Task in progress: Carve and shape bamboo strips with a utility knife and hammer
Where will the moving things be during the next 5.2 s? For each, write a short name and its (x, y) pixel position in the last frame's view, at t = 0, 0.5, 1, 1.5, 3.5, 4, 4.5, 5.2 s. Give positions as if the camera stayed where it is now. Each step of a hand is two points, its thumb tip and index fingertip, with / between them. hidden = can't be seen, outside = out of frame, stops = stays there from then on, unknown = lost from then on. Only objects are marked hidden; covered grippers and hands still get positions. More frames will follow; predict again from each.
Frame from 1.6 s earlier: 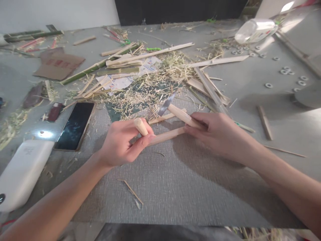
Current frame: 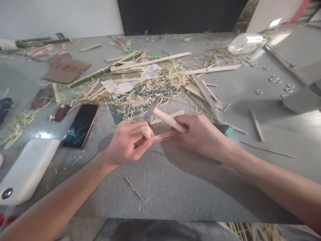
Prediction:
hammer with wooden handle: (178, 127) (178, 128) (231, 93) hidden (210, 128) (198, 131) hidden (216, 108)
small chisel with wooden handle: (147, 133) (148, 131) (150, 130) (149, 131) (150, 132) (150, 132) (149, 127) (140, 122)
left hand: (156, 137)/(150, 143) (155, 136)/(150, 144) (154, 137)/(150, 144) (154, 138)/(148, 146) (154, 137)/(148, 145) (155, 137)/(147, 146) (154, 135)/(148, 144) (150, 129)/(149, 139)
right hand: (173, 132)/(178, 135) (174, 133)/(185, 135) (237, 121)/(257, 135) unknown

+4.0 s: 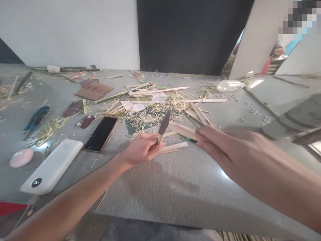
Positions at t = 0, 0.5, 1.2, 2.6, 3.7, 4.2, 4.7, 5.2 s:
hammer with wooden handle: (193, 135) (235, 101) (207, 127) (197, 139) (195, 138) (191, 141) (193, 137) (192, 138)
small chisel with wooden handle: (160, 141) (159, 137) (154, 132) (154, 141) (152, 132) (153, 137) (151, 131) (146, 139)
left hand: (164, 144)/(157, 152) (164, 143)/(158, 150) (161, 137)/(160, 145) (163, 143)/(162, 151) (157, 134)/(158, 146) (158, 141)/(158, 148) (158, 137)/(160, 144) (158, 141)/(159, 149)
right hand: (209, 138)/(219, 149) (229, 119)/(241, 130) (199, 128)/(211, 140) (189, 141)/(189, 144) (184, 141)/(189, 145) (181, 144)/(183, 143) (183, 142)/(187, 143) (184, 144)/(186, 143)

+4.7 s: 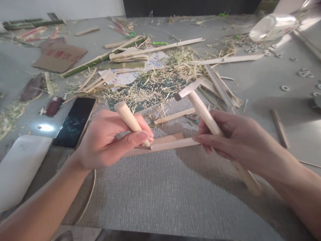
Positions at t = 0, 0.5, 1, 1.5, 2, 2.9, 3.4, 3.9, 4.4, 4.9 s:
hammer with wooden handle: (212, 125) (211, 127) (209, 126) (201, 129) (198, 125) (198, 138) stops
small chisel with wooden handle: (134, 125) (129, 139) (140, 141) (131, 146) hidden hidden hidden hidden (138, 146) (144, 146)
flat pale bamboo strip: (154, 147) (154, 149) (156, 142) (157, 143) (157, 141) (152, 150) (152, 146) (151, 146) (164, 147) (150, 146)
left hand: (149, 135)/(153, 147) (151, 140)/(152, 153) (160, 155)/(159, 154) (149, 154)/(140, 167) (137, 156)/(114, 156) (133, 144)/(111, 147) (128, 154)/(104, 152) (127, 142)/(104, 147) (157, 171)/(139, 169) (127, 109)/(124, 141)
right hand: (195, 134)/(199, 132) (195, 136)/(199, 134) (193, 130)/(196, 128) (190, 135)/(195, 135) (190, 132)/(199, 134) (191, 145)/(201, 148) (191, 145)/(204, 149) (191, 145)/(203, 149) (190, 145)/(202, 149) (189, 144)/(204, 147)

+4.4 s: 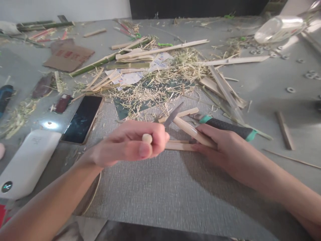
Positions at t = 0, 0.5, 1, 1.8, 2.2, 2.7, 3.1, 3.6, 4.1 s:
hammer with wooden handle: (202, 138) (203, 137) (201, 137) (199, 139) (198, 139) (195, 143) (195, 146) (195, 144) (195, 143)
small chisel with wooden handle: (147, 139) (153, 140) (158, 140) (171, 145) hidden hidden hidden hidden hidden
flat pale bamboo strip: (168, 145) (153, 144) (149, 144) (148, 144) (152, 144) stops
left hand: (166, 161)/(147, 161) (141, 104)/(134, 135) (172, 151)/(165, 158) (185, 157)/(172, 164) (138, 108)/(123, 130) (162, 138)/(129, 150) (158, 132)/(129, 147) (159, 134)/(129, 151) (158, 134)/(123, 156)
right hand: (193, 144)/(205, 148) (192, 143)/(207, 146) (192, 141)/(207, 145) (191, 144)/(206, 149) (192, 143)/(204, 147) (190, 148)/(205, 156) (189, 149)/(199, 156) (186, 146)/(203, 154) (185, 146)/(200, 150)

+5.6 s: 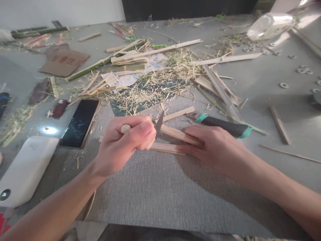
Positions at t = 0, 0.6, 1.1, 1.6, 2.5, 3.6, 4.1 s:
small chisel with wooden handle: (127, 130) (127, 131) (124, 133) (126, 132) (124, 130) (131, 140) (132, 140)
left hand: (156, 121)/(130, 144) (157, 124)/(131, 146) (152, 125)/(127, 148) (154, 124)/(128, 146) (152, 120)/(127, 145) (157, 131)/(133, 155) (160, 134)/(134, 153)

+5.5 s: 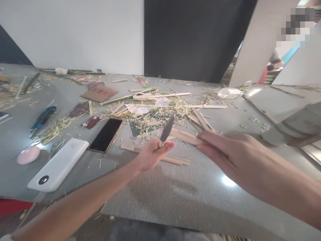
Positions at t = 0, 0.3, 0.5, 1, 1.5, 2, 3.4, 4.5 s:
small chisel with wooden handle: (161, 145) (161, 145) (161, 145) (158, 137) (158, 136) (160, 138) (159, 170) (183, 160)
flat pale bamboo strip: (156, 156) (156, 156) (156, 156) (156, 156) (156, 156) (157, 155) (163, 151) (169, 137)
left hand: (175, 144)/(156, 155) (175, 144)/(157, 155) (175, 144)/(157, 155) (172, 136)/(155, 149) (171, 135)/(155, 148) (172, 142)/(163, 145) (160, 147)/(157, 150) (167, 138)/(158, 149)

